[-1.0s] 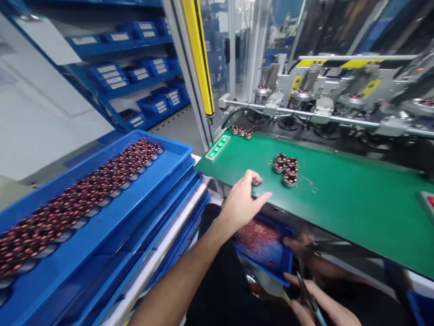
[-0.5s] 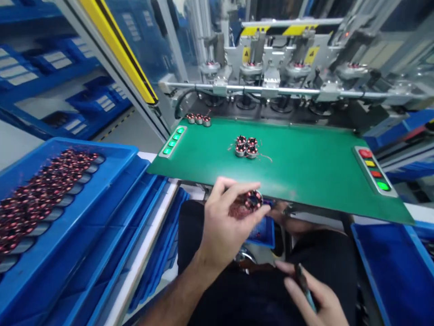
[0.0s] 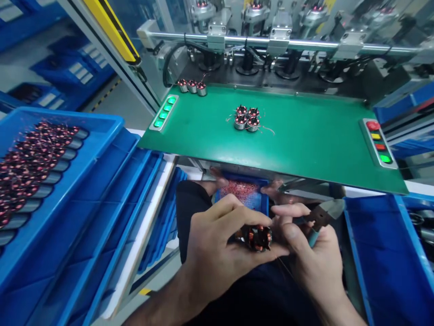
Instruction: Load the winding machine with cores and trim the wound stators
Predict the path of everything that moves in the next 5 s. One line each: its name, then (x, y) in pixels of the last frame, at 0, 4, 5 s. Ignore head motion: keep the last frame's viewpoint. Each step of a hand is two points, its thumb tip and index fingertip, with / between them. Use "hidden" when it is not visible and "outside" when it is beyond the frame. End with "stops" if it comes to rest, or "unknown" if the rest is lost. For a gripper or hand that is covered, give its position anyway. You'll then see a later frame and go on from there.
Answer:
blue-handled wire cutters: (320, 220) (276, 251) (348, 221)
copper-wound stator: (240, 122) (207, 136) (260, 248)
left hand: (290, 248)/(271, 228) (220, 144)/(212, 129) (285, 258)/(267, 238)
right hand: (273, 217)/(273, 215) (263, 250)/(257, 236) (296, 207)/(297, 216)

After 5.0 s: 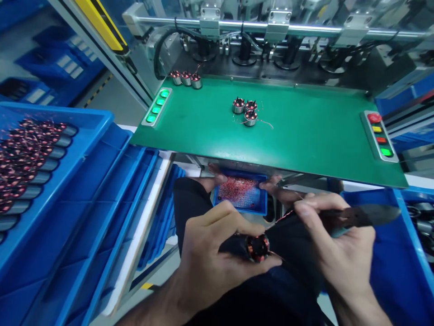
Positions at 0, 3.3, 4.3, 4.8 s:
blue-handled wire cutters: (349, 218) (283, 239) (333, 221) (337, 207)
copper-wound stator: (250, 118) (247, 118) (264, 236) (239, 225)
left hand: (283, 256)/(265, 237) (249, 129)/(233, 115) (289, 248)/(276, 225) (282, 246)/(238, 219)
right hand: (294, 203)/(295, 213) (276, 244)/(266, 231) (282, 211)/(281, 218) (294, 201)/(293, 194)

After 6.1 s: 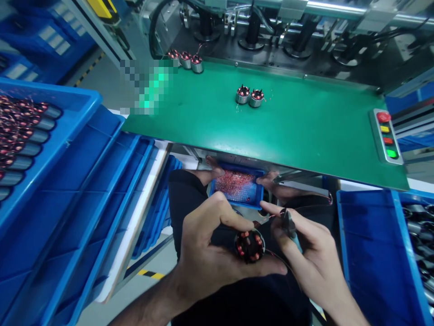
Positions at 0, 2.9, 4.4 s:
copper-wound stator: (243, 95) (224, 166) (249, 238)
left hand: (291, 264)/(249, 236) (240, 175)/(226, 156) (284, 246)/(252, 227)

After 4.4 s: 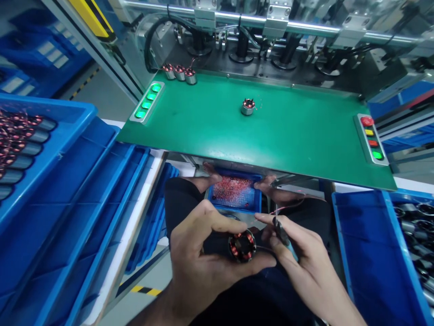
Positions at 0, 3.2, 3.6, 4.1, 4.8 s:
blue-handled wire cutters: (281, 233) (272, 248) (321, 246) (332, 240) (333, 218)
copper-wound stator: (248, 107) (242, 123) (253, 228) (264, 259) (238, 251)
left hand: (278, 252)/(245, 234) (254, 137)/(248, 122) (273, 235)/(259, 209) (281, 259)/(268, 239) (279, 271)/(240, 238)
right hand: (270, 232)/(254, 218) (256, 248)/(251, 237) (286, 232)/(273, 223) (281, 225)/(278, 230) (301, 215)/(291, 206)

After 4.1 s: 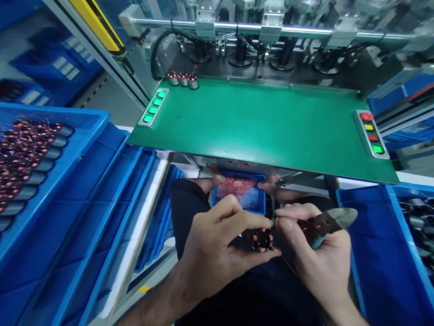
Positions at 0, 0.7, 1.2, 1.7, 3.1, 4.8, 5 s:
blue-handled wire cutters: (327, 225) (326, 205) (288, 222) (290, 225) hidden (262, 115) (262, 115)
copper-wound stator: (262, 239) (240, 237) (248, 240) (248, 244) outside hidden hidden
left hand: (280, 246)/(268, 228) (279, 255)/(242, 226) (285, 256)/(252, 227) (286, 261)/(250, 232) outside outside outside
right hand: (280, 214)/(277, 219) (298, 204)/(289, 197) (277, 222)/(261, 207) (280, 225)/(259, 215) unknown

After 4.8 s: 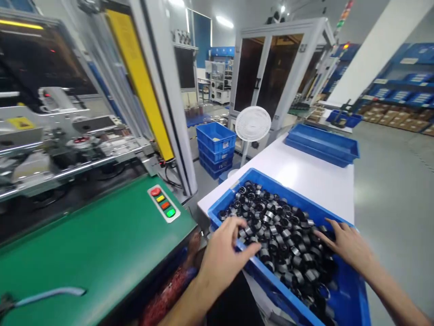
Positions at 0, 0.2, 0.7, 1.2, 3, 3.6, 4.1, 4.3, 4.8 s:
black and silver unwound core: hidden hidden hidden hidden (141, 257) (110, 255) (100, 272) stops
black and silver unwound core: hidden hidden hidden hidden outside (64, 317) (28, 305) (48, 303) (75, 301)
black and silver unwound core: hidden hidden hidden hidden hidden (152, 240) (131, 250) stops
black and silver unwound core: hidden hidden hidden hidden hidden hidden (175, 232) (172, 235) (163, 243)
left hand: (256, 248)/(245, 232) (285, 222)/(275, 199) (293, 232)/(286, 202) (293, 236)/(289, 218) (154, 259)/(152, 250) (131, 254)/(127, 241) (35, 292)/(69, 288) (41, 306)/(74, 283) (82, 301)/(74, 298)
right hand: (318, 228)/(322, 218) (307, 229)/(315, 219) (299, 229)/(306, 221) (296, 225)/(300, 211) unknown

